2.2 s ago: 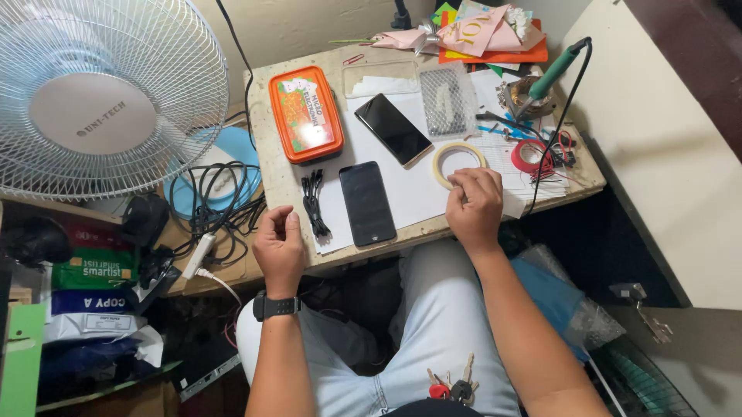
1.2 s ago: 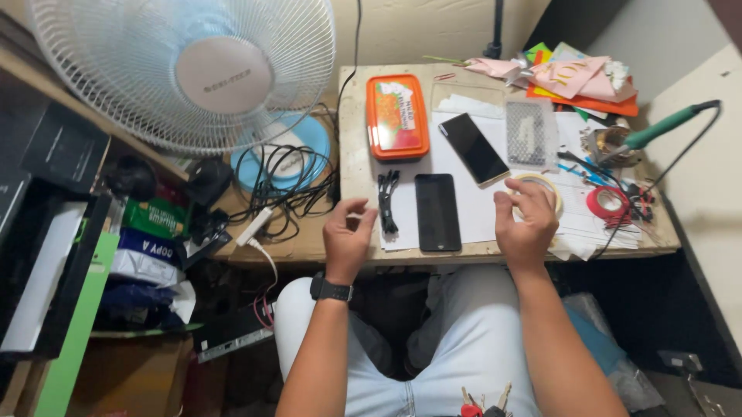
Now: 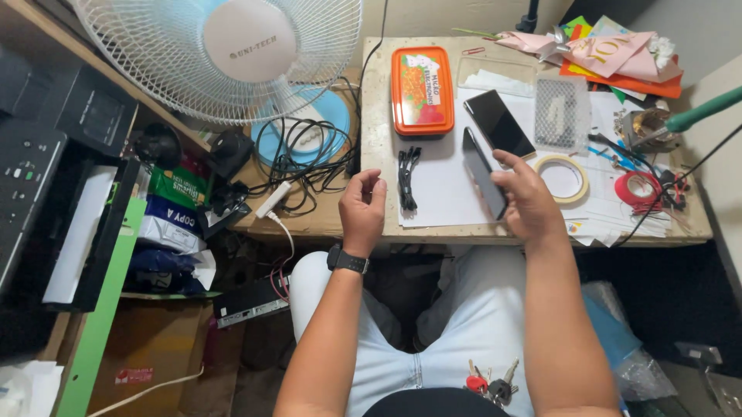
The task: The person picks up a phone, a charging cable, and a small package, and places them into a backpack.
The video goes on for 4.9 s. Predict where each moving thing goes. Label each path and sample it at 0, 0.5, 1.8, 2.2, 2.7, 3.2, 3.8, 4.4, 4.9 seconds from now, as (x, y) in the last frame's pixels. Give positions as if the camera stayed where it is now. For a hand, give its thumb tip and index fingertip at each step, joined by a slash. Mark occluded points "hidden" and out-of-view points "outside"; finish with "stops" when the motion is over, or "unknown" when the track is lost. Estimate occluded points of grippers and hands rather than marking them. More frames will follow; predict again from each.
black smartphone: (485, 174) (497, 157) (504, 160) (452, 184) (412, 218) (420, 214) (416, 213) (420, 213) (412, 210)
clear phone case: (496, 76) (496, 76) (493, 68) (431, 186) (408, 225) (420, 218) (418, 215) (422, 215) (413, 211)
left hand: (381, 181)/(379, 172) (421, 125)/(415, 114) (475, 73)/(461, 69) (432, 195)/(416, 185) (373, 191)/(394, 166) (381, 193)/(393, 165) (382, 196)/(397, 166) (379, 198)/(404, 167) (405, 191)/(391, 159)
right hand: (493, 174)/(497, 150) (528, 163)/(491, 154) (546, 164)/(502, 152) (463, 214)/(465, 180) (408, 246)/(416, 207) (415, 244)/(425, 207) (411, 241)/(421, 206) (414, 242)/(426, 207) (460, 216)/(462, 192)

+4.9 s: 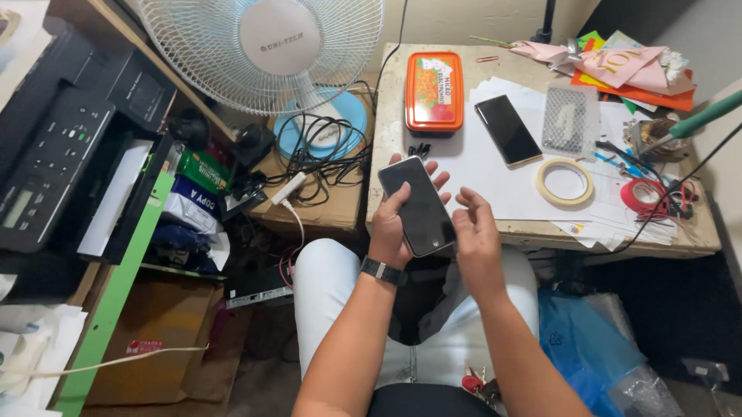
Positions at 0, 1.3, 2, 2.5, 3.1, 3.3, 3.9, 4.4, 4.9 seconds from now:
black smartphone: (416, 206) (399, 202) (484, 184) (461, 181) stops
clear phone case: (416, 206) (399, 202) (484, 184) (461, 181) stops
bubble wrap package: (569, 119) (569, 119) (569, 119) (569, 119) (574, 112) (573, 112) (533, 131) (533, 152) (519, 164)
left hand: (409, 185)/(399, 155) (398, 188)/(378, 157) (465, 209)/(463, 181) (419, 184)/(420, 175) (416, 171)/(415, 162) (415, 171)/(413, 162) (411, 173)/(407, 163) stops
right hand: (460, 212)/(464, 190) (409, 245)/(428, 212) (474, 215)/(510, 181) (446, 203)/(481, 179) (545, 118)/(570, 112) (551, 115)/(574, 105) (533, 146)/(544, 122) (517, 148)/(560, 121) (523, 154)/(547, 142)

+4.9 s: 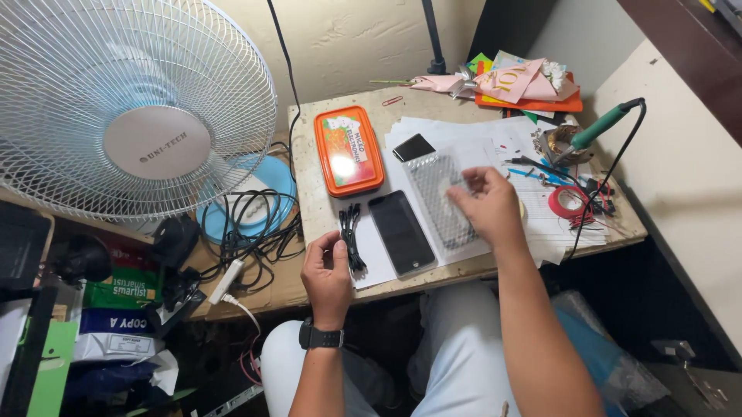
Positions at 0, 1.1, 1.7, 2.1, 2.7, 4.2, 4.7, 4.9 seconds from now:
bubble wrap package: (445, 203) (405, 237) (403, 242) (402, 239) (400, 240) (393, 243) stops
gold-edged smartphone: (417, 155) (417, 155) (417, 155) (417, 155) (417, 155) (421, 172) stops
left hand: (338, 242)/(337, 234) (338, 242)/(338, 234) (339, 240)/(341, 233) (338, 240)/(339, 233) (337, 241)/(340, 234) (406, 278)/(409, 266) (408, 283)/(406, 270) (406, 284)/(405, 273)
right hand: (446, 192)/(465, 173) (417, 220)/(425, 213) (415, 232)/(423, 214) (415, 229)/(426, 220) (411, 229)/(418, 212) (415, 188)/(439, 152) (415, 193)/(443, 160) (415, 191)/(441, 159)

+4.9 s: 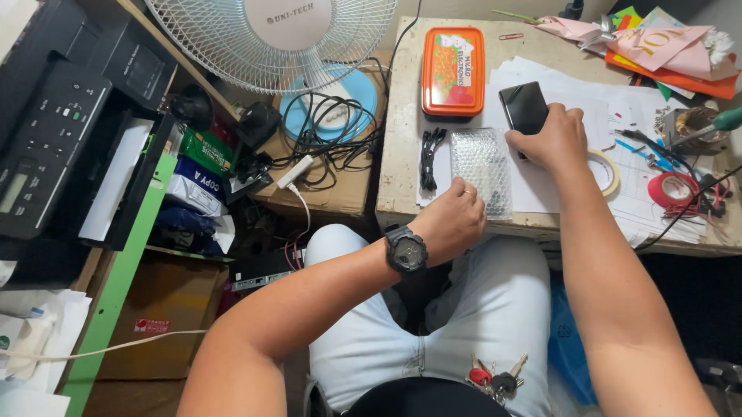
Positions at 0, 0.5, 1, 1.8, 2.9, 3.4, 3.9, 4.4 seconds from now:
left hand: (476, 220)/(477, 210) (470, 218)/(476, 208) (458, 221)/(473, 194) (449, 219)/(422, 167) (449, 228)/(421, 175) (448, 225)/(420, 175) (441, 231)/(414, 187) (371, 260)/(354, 234)
right hand: (512, 136)/(551, 111) (511, 134)/(552, 109) (513, 129)/(551, 100) (511, 161)/(516, 150) (512, 163)/(516, 153) (513, 164)/(522, 151) (521, 162)/(527, 150) (378, 233)/(375, 221)

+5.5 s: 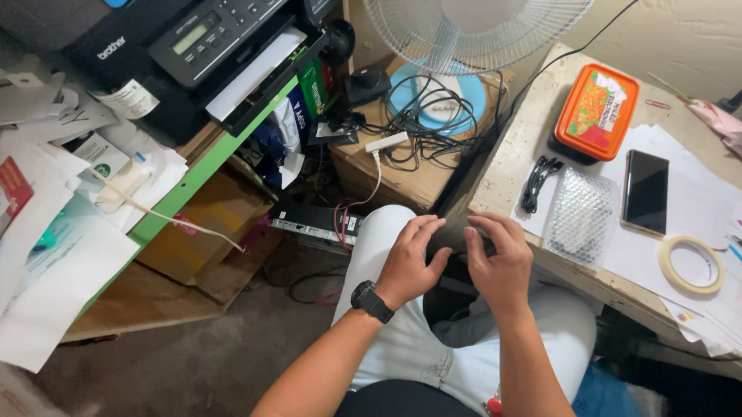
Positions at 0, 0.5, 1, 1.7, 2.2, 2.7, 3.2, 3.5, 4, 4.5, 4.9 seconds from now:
bundled black charging cable: (536, 185) (536, 185) (536, 185) (536, 185) (536, 185) (538, 183) (537, 163) (481, 123) (323, 79) (203, 288) hidden
left hand: (448, 249)/(444, 219) (495, 245)/(495, 214) (550, 260)/(561, 222) (551, 274)/(567, 232) (548, 273)/(563, 231) (416, 251)/(415, 230) (477, 186)/(477, 168) (482, 134)/(472, 127) (358, 118)/(364, 133) (439, 358)/(394, 336) outside
right hand: (468, 226)/(470, 218) (588, 224)/(594, 217) (572, 226)/(603, 211) (605, 231)/(624, 221) (595, 229)/(617, 219) (516, 194)/(529, 174) (536, 173)/(531, 149) (495, 135)/(494, 106) (353, 80)/(328, 70) (252, 320)/(142, 260) unknown

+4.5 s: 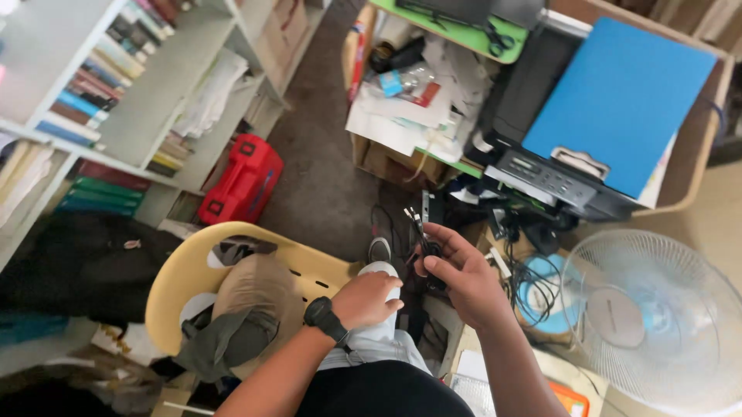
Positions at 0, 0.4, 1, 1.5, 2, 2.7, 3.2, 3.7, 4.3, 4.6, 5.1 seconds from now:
bundled black charging cable: (428, 249) (345, 213) (179, 138) (140, 172) (184, 200) (168, 253) (204, 256) (235, 284) (324, 331) (317, 286) (276, 289)
dark gray backpack: (87, 266) (87, 266) (87, 266) (87, 266) (87, 266) (87, 266) (89, 290) outside (220, 386) (270, 319) (274, 334)
left hand: (399, 303)/(399, 285) (365, 255)/(364, 234) (288, 141)/(291, 147) (180, 167)/(149, 171) (159, 211)/(161, 203) (150, 260)/(158, 261) (191, 268)/(195, 270) (224, 300)/(224, 298) (313, 344)/(313, 344) (306, 295)/(306, 293) (289, 314)/(276, 300)
right hand: (426, 261)/(427, 227) (349, 231)/(352, 194) (190, 152)/(184, 140) (150, 173)/(136, 171) (150, 187)/(137, 191) (98, 224)/(97, 200) (88, 276)/(105, 260) outside (197, 346)/(195, 345) (247, 263)/(249, 256) (279, 289)/(277, 294)

